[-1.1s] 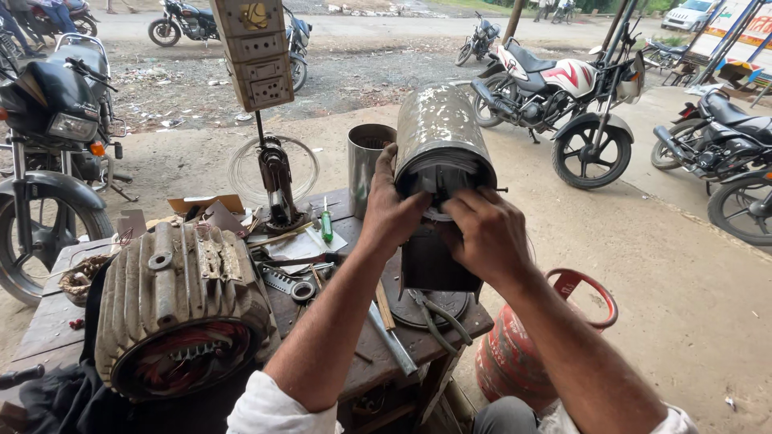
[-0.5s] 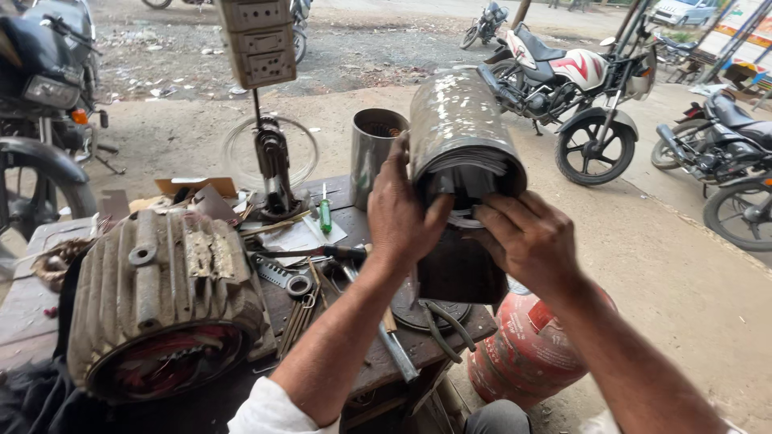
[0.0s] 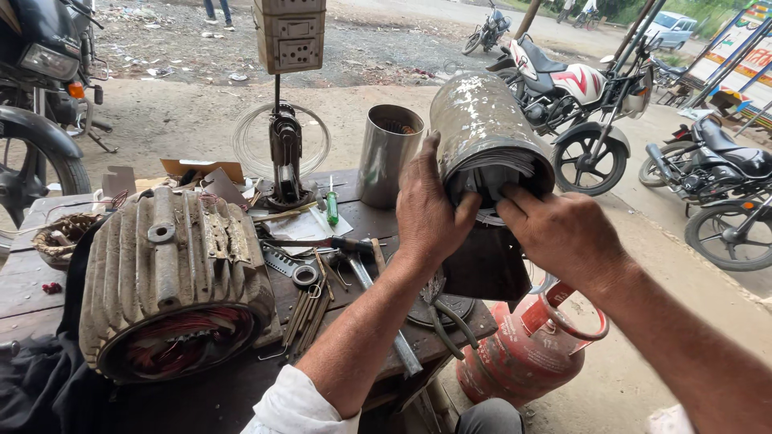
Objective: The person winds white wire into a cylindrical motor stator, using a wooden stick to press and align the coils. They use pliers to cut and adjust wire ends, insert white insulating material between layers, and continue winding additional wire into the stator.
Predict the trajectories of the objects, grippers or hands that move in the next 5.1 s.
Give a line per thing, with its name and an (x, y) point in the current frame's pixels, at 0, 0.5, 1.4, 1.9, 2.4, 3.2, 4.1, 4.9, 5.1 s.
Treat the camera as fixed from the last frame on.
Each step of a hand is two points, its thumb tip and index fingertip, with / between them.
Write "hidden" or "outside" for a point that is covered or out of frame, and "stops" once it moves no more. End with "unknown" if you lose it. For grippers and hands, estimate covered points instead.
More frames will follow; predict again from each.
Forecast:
left hand: (477, 186)/(430, 117) (478, 191)/(429, 119) (497, 227)/(479, 115) (488, 239)/(519, 156) (493, 229)/(489, 169) (472, 242)/(466, 179) (458, 221)/(509, 175) (449, 215)/(468, 164) (454, 220)/(461, 182)
right hand: (523, 219)/(507, 203) (527, 217)/(511, 205) (510, 224)/(506, 216) (487, 214)/(504, 207) (493, 213)/(503, 211) (502, 220)/(504, 223) (497, 224)/(490, 204) stops

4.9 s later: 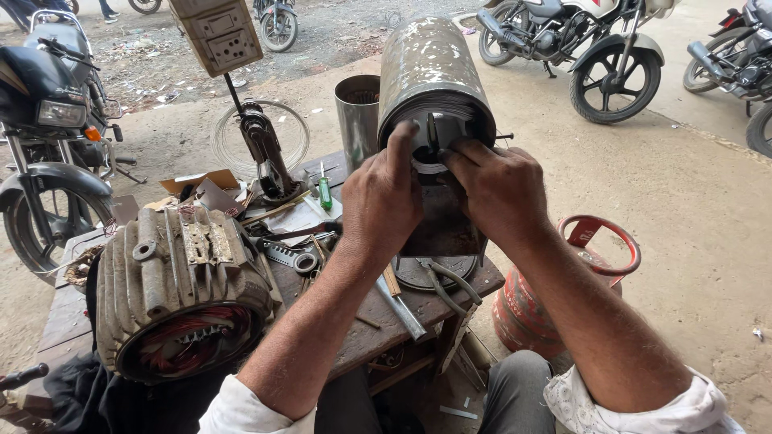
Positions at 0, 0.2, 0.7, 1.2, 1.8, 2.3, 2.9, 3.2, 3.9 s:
pliers with gray-green handles: (449, 283) (449, 283) (449, 283) (449, 283) (449, 283) (449, 283) (449, 283) (449, 283) (507, 307)
left hand: (406, 174)/(405, 118) (412, 179)/(405, 138) (421, 206)/(419, 177) (436, 183)/(426, 91) (450, 163)/(455, 69) (439, 132)/(459, 52) (432, 161)/(452, 63) (435, 165)/(451, 74) (423, 153)/(449, 75)
right hand: (464, 177)/(447, 156) (463, 177)/(446, 157) (447, 176)/(445, 150) (475, 165)/(495, 151) (473, 143)/(482, 161) (466, 147)/(476, 155) (508, 186)/(528, 196) (440, 290)/(459, 275) (492, 342)/(500, 323)

